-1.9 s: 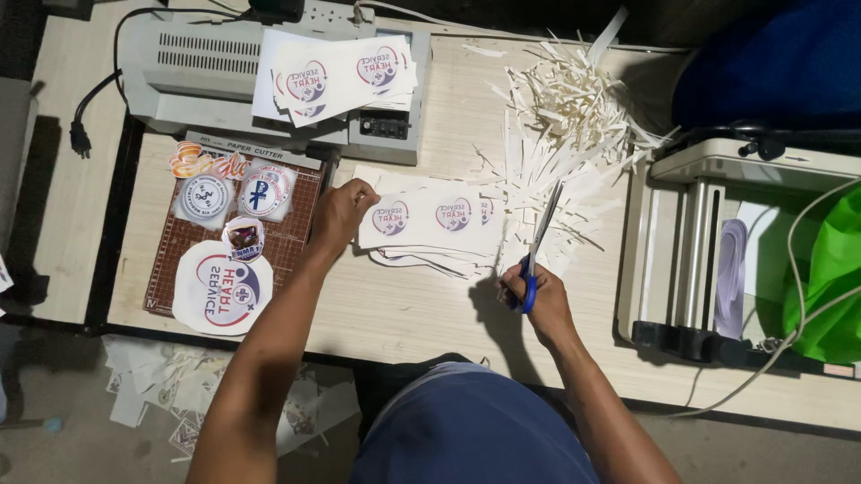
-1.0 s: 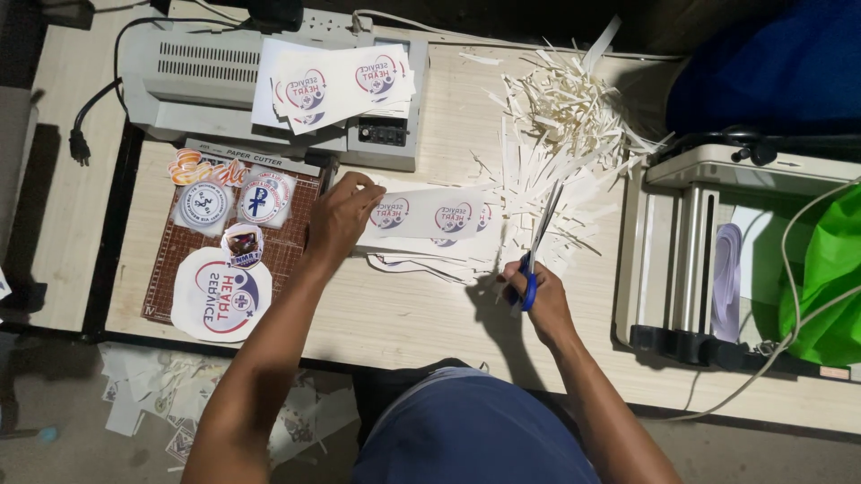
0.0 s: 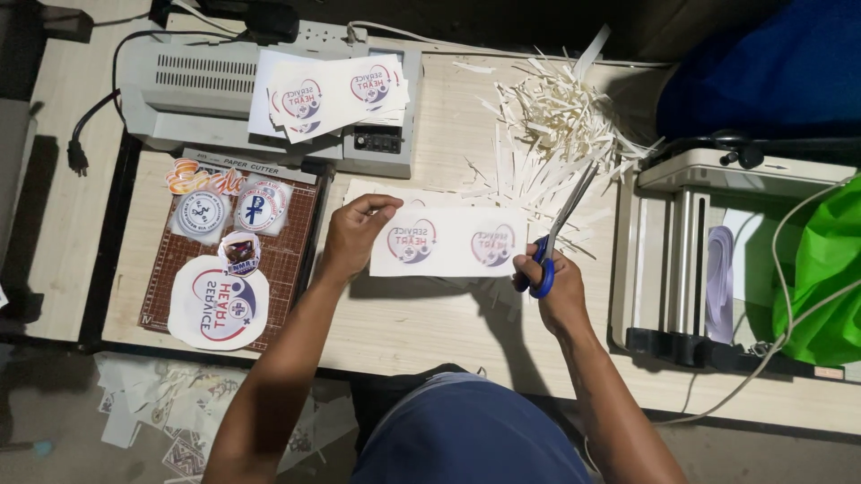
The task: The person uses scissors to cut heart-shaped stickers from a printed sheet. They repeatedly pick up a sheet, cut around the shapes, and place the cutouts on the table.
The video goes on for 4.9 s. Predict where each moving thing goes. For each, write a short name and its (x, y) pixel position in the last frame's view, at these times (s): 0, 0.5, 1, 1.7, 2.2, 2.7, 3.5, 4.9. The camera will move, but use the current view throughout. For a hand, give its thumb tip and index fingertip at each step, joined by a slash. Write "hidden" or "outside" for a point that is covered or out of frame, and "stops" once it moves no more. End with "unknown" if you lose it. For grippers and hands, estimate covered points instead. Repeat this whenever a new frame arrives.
blue-handled scissors: (552, 241) (544, 244) (501, 270) (487, 279) (500, 272) (527, 266) (566, 248) (487, 279)
white sheet with two heart logos: (451, 242) (452, 233) (397, 225) (400, 222) (419, 215) (454, 222) (494, 216) (448, 162)
left hand: (395, 211)/(401, 205) (451, 274)/(447, 241) (460, 229)/(459, 216) (466, 224)/(464, 207) (482, 229)/(479, 217) (510, 246)/(509, 236) (497, 258)/(499, 236) (460, 215)/(447, 181)
right hand: (518, 258)/(522, 254) (511, 262)/(510, 258) (475, 302)/(477, 291) (465, 308)/(470, 313) (476, 301)/(479, 309) (498, 289)/(500, 300) (525, 270)/(531, 270) (470, 310)/(476, 318)

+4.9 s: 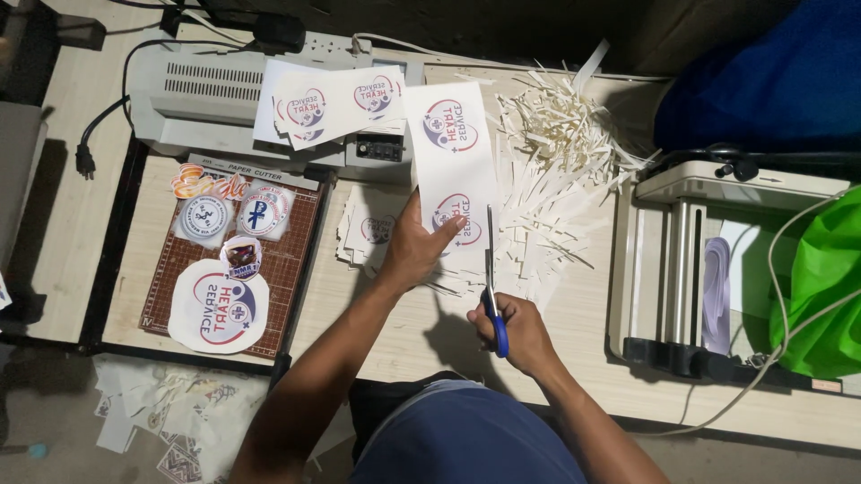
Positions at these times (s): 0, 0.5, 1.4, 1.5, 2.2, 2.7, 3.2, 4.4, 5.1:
blue-handled scissors: (490, 284) (498, 275) (500, 276) (500, 276) (511, 265) (514, 263) (535, 248) (591, 234) (490, 287)
white sheet with two heart logos: (453, 168) (470, 192) (472, 195) (471, 196) (482, 217) (483, 217) (503, 239) (485, 227) (410, 219)
left hand: (464, 220)/(452, 187) (473, 242)/(463, 207) (477, 247)/(468, 213) (477, 248)/(467, 214) (482, 271)/(476, 242) (482, 272)/(477, 240) (496, 290)/(495, 257) (406, 211)/(448, 208) (468, 225)/(464, 210)
right hand: (472, 315)/(478, 322) (473, 305)/(479, 311) (474, 301)/(483, 315) (475, 302)/(485, 316) (483, 290)/(484, 297) (481, 290)/(484, 295) (506, 271)/(500, 269) (548, 250)/(547, 249) (466, 322)/(473, 314)

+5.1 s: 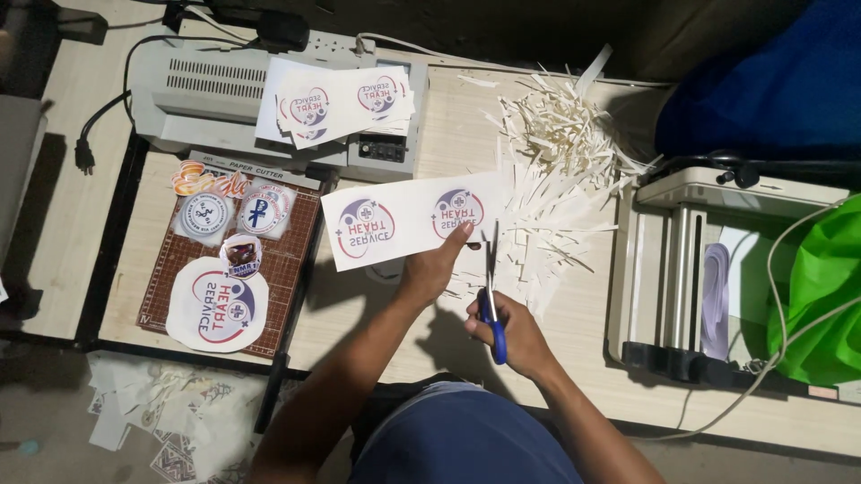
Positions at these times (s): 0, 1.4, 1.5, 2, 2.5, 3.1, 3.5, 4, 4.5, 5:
blue-handled scissors: (490, 289) (510, 273) (512, 271) (522, 276) (548, 257) (506, 282) (490, 286) (492, 284) (502, 274) (504, 273)
white sheet with two heart logos: (410, 221) (442, 235) (445, 235) (459, 235) (483, 234) (464, 177) (464, 173) (463, 172) (479, 194) (480, 198)
left hand: (468, 227)/(465, 212) (494, 251)/(492, 244) (498, 253)/(493, 246) (505, 259)/(499, 257) (487, 284)/(488, 271) (465, 229)/(461, 212) (469, 227)/(465, 204) (469, 228)/(464, 203) (477, 247)/(474, 219) (478, 250)/(475, 220)
right hand: (465, 324)/(472, 316) (483, 303)/(488, 308) (485, 301)/(490, 308) (493, 302)/(499, 313) (512, 285)/(518, 282) (480, 316)/(483, 307) (469, 320)/(473, 318) (470, 314)/(477, 323) (478, 303)/(480, 308) (477, 301)/(485, 313)

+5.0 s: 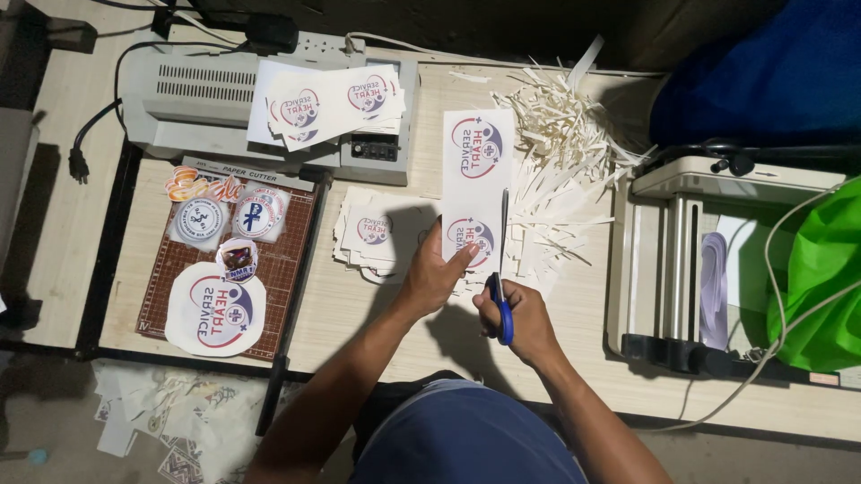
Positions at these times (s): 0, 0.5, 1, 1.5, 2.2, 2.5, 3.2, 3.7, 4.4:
blue-handled scissors: (500, 269) (509, 262) (513, 259) (525, 248) (530, 245) (533, 243) (585, 225) (557, 239) (533, 246)
white sheet with two heart logos: (475, 195) (485, 210) (488, 216) (497, 229) (500, 234) (500, 233) (488, 235) (363, 128) (326, 92)
left hand: (474, 247)/(470, 217) (479, 262)/(479, 240) (482, 269)/(480, 248) (486, 281)/(484, 255) (493, 284)/(491, 257) (492, 285)/(490, 255) (430, 244)/(425, 222) (313, 153)/(306, 142) (278, 115)/(258, 103)
right hand: (474, 297)/(483, 309) (483, 289)/(487, 297) (484, 283)/(488, 295) (495, 274)/(491, 274) (499, 267)/(498, 273) (502, 265)/(504, 267) (540, 244)/(542, 242) (524, 257)/(525, 258) (507, 268)/(505, 272)

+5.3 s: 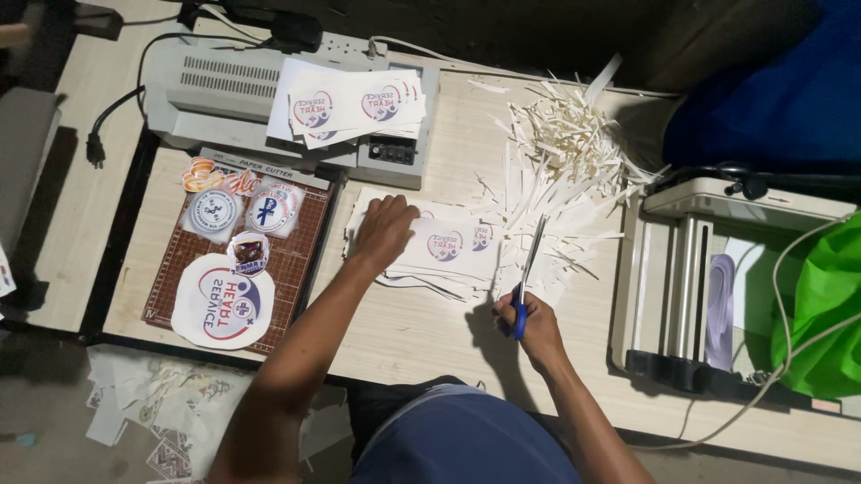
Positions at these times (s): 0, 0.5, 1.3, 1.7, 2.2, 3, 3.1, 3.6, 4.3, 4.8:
blue-handled scissors: (525, 280) (542, 255) (544, 276) (547, 286) (521, 315) (478, 334) (474, 334) (469, 343) (533, 325) (521, 316)
white sheet with two heart logos: (417, 239) (451, 275) (446, 281) (448, 286) (417, 271) (395, 272) (391, 268) (392, 272) (457, 286) (449, 274)
left hand: (410, 234)/(416, 217) (443, 257)/(445, 253) (494, 305)/(490, 287) (491, 306)/(488, 291) (469, 280)/(467, 267) (453, 281)/(450, 262) (448, 285)/(446, 264) (448, 294)/(451, 275) (506, 306)/(500, 287) (497, 295)/(495, 276)
right hand: (500, 304)/(498, 308) (511, 275)/(517, 274) (513, 293)/(519, 294) (515, 303)/(521, 305) (497, 344)/(498, 335) (462, 368)/(462, 369) (453, 364)/(455, 370) (440, 368)/(445, 376) (506, 353)/(510, 356) (492, 337)/(498, 347)

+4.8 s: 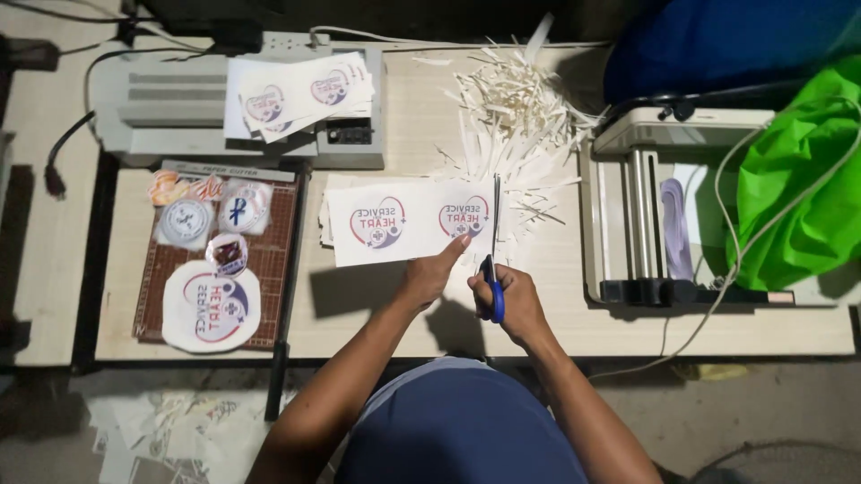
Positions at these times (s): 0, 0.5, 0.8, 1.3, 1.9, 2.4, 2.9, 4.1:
blue-handled scissors: (492, 255) (487, 250) (511, 237) (498, 245) (455, 276) (460, 274) (463, 255) (465, 221)
white sheet with two heart logos: (417, 221) (404, 209) (442, 206) (455, 179) (437, 155) (439, 155) (443, 172) (443, 171)
left hand: (467, 238)/(463, 223) (443, 236)/(445, 224) (437, 257)/(449, 243) (445, 231)/(444, 217) (434, 210)/(432, 197) (438, 211)/(435, 196) (439, 223)/(439, 207) (440, 224)/(442, 211)
right hand: (469, 279)/(476, 289) (463, 270)/(465, 274) (480, 259)/(486, 255) (467, 260)/(472, 258) (430, 302)/(435, 305) (436, 298)/(439, 306) (435, 278)/(440, 285) (437, 239)/(441, 251)

